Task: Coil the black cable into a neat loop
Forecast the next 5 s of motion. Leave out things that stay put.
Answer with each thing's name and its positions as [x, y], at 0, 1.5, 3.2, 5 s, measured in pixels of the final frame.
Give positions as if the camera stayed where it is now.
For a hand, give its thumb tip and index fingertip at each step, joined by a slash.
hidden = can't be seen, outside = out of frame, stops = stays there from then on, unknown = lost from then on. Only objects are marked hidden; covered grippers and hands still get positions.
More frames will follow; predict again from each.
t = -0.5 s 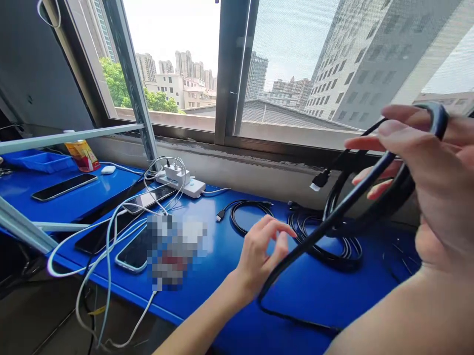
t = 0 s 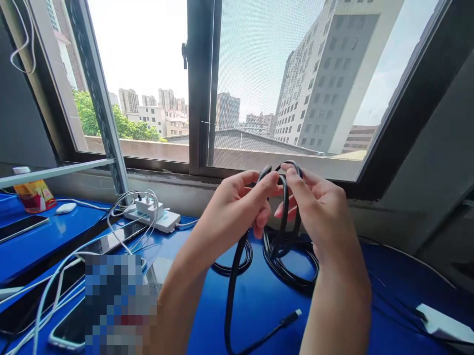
black HDMI cable: [267, 222] [258, 205] [268, 220] [275, 179]
left hand: [286, 175]/[279, 202] [181, 145]/[205, 139] unknown
right hand: [283, 167]/[272, 168] [301, 179]/[297, 179] [362, 161]/[355, 172] unknown

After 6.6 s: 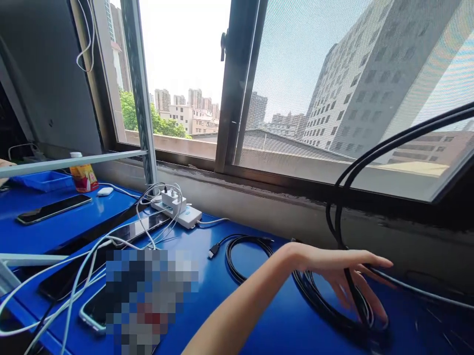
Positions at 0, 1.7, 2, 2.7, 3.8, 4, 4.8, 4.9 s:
black HDMI cable: [400, 207] [319, 239] [318, 233] [311, 221] [330, 185] [304, 197] [338, 183] [348, 173]
left hand: [409, 279]/[394, 306] [322, 219]/[319, 225] [295, 196]/[296, 203] [281, 198]/[289, 200] [272, 166]/[268, 187] unknown

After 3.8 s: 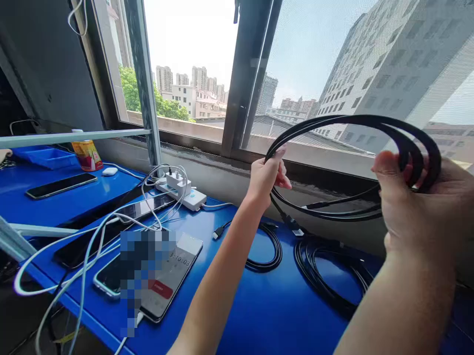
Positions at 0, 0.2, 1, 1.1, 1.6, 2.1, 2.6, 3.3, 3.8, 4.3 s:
black HDMI cable: [352, 168] [318, 181] [362, 165] [377, 155] [382, 127] [313, 178] [307, 183] [309, 193] [316, 206] [315, 182]
right hand: [371, 155]/[378, 173] [332, 172]/[340, 178] [389, 140]/[398, 164] [416, 139]/[421, 163] [422, 145]/[408, 194] [337, 159]/[355, 150] [331, 154]/[332, 144] [348, 158]/[330, 155] [329, 160]/[316, 154] [348, 144]/[343, 141]

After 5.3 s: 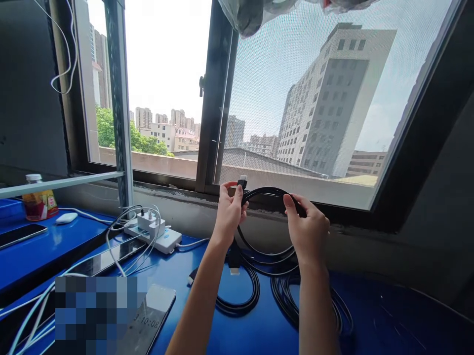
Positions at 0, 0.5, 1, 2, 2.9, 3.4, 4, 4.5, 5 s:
black HDMI cable: [269, 229] [269, 230] [251, 232] [266, 256] [263, 220] [266, 210] [268, 219] [269, 269] [259, 238]
left hand: [240, 186]/[239, 187] [260, 192]/[251, 207] [236, 188]/[235, 212] [247, 223]/[245, 233] [244, 213]/[226, 208] [237, 201]/[247, 205] [227, 190]/[249, 207] [248, 216]/[246, 254] [252, 218]/[240, 227]
right hand: [288, 194]/[285, 196] [286, 193]/[284, 196] [266, 201]/[267, 214] [276, 203]/[283, 209] [288, 202]/[280, 198] [291, 201]/[293, 198] [280, 198]/[288, 207] [256, 233]/[268, 233] [247, 215]/[253, 196]

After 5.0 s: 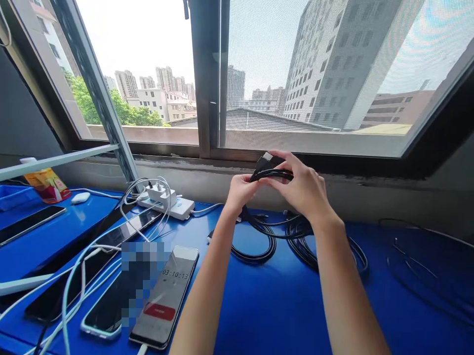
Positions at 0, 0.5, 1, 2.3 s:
black HDMI cable: [276, 197] [270, 180] [275, 189] [265, 204]
left hand: [266, 178]/[254, 188] [257, 159]/[242, 181] [231, 144]/[249, 176] [256, 170]/[251, 189]
right hand: [261, 175]/[266, 152] [284, 151]/[285, 145] [285, 154]/[296, 181] [261, 172]/[264, 167]

